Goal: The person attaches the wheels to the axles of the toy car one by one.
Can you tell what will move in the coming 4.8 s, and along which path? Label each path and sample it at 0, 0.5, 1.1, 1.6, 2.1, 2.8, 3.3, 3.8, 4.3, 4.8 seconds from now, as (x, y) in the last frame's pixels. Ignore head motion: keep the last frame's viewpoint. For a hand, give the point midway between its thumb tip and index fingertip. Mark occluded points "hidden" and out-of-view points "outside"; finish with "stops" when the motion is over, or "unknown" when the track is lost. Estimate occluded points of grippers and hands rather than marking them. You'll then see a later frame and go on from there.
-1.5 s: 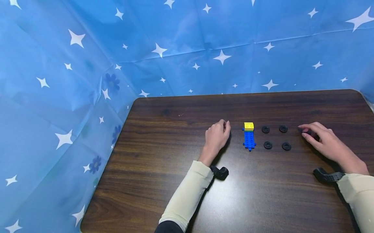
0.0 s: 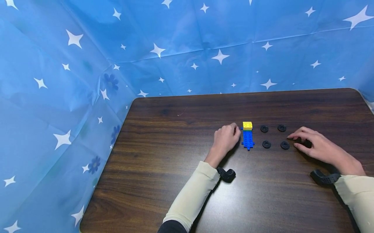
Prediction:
black toy wheel: (285, 145) (285, 145) (285, 145) (285, 145) (285, 145) (284, 145) (284, 145) (284, 144) (284, 143) (279, 139)
left hand: (229, 129) (230, 130) (231, 131) (232, 131) (234, 132) (237, 132) stops
right hand: (279, 140) (278, 140) (277, 141) (276, 142) (275, 142) (274, 143) (274, 143) (275, 143) (274, 142) (270, 138)

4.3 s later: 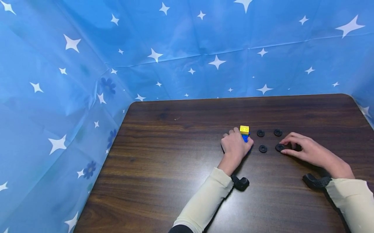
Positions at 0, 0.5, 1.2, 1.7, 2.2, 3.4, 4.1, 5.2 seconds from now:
black toy wheel: (280, 148) (275, 143) (267, 131) (265, 132) (262, 133) (259, 133) stops
left hand: (235, 135) (234, 135) (235, 132) (240, 135) (240, 137) stops
right hand: (271, 146) (266, 142) (259, 132) (257, 133) (255, 134) (251, 134) stops

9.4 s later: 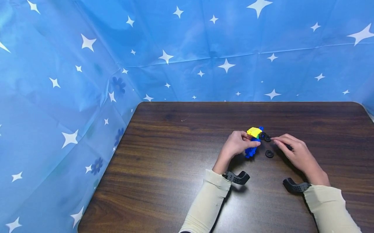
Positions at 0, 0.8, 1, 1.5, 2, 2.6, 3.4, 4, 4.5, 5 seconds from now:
black toy wheel: (262, 135) (260, 133) (259, 133) (258, 133) (258, 134) (257, 133) stops
black toy wheel: (269, 154) (269, 154) (269, 154) (269, 154) (269, 153) (269, 152) (267, 151) (265, 149) (264, 148) (262, 149)
right hand: (264, 139) (263, 145) (262, 146) (261, 148) (259, 150) (259, 151) (258, 149) (257, 148) stops

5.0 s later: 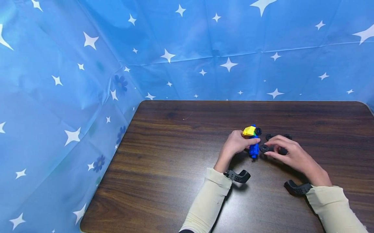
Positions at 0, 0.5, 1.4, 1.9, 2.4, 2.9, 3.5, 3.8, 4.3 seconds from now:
blue and yellow toy car: (253, 138) (253, 139) (254, 138) (254, 137) (252, 135) (252, 134) (253, 133) (257, 132) (255, 140)
black toy wheel: (258, 131) (259, 131) (261, 131) (261, 130) (257, 128) (256, 126) (254, 124) (263, 124) (256, 131)
black toy wheel: (264, 148) (262, 150) (259, 150) (259, 148) (258, 146) (259, 145) (261, 141) (264, 140) (264, 144)
left hand: (244, 138) (246, 139) (247, 138) (247, 138) (244, 134) (244, 132) (245, 125) (248, 135) (248, 141)
right hand: (257, 148) (255, 149) (253, 150) (252, 149) (250, 146) (252, 144) (253, 140) (254, 139) (254, 143)

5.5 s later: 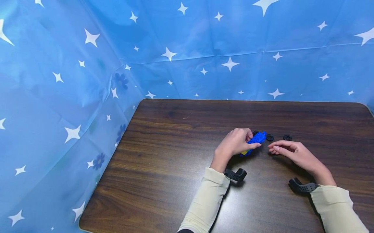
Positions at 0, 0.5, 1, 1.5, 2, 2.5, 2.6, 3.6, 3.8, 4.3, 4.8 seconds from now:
blue and yellow toy car: (254, 142) (248, 138) (246, 138) (245, 139) (245, 140) (245, 141) (245, 141) (246, 141) (246, 142) (248, 142) (251, 144)
black toy wheel: (256, 134) (246, 128) (243, 128) (242, 128) (243, 130) (243, 131) (243, 131) (244, 132) (244, 132) (246, 132) (249, 134)
black toy wheel: (288, 138) (288, 138) (288, 138) (288, 138) (288, 138) (288, 138) (288, 138) (287, 137) (286, 138) (282, 137) (271, 136)
left hand: (247, 140) (241, 134) (240, 134) (239, 135) (237, 136) (238, 137) (238, 137) (238, 138) (238, 138) (239, 138) (244, 140)
right hand: (263, 144) (263, 148) (269, 149) (280, 148) (283, 140) (280, 136) (280, 136) (277, 137) (277, 137) (273, 137) (263, 136)

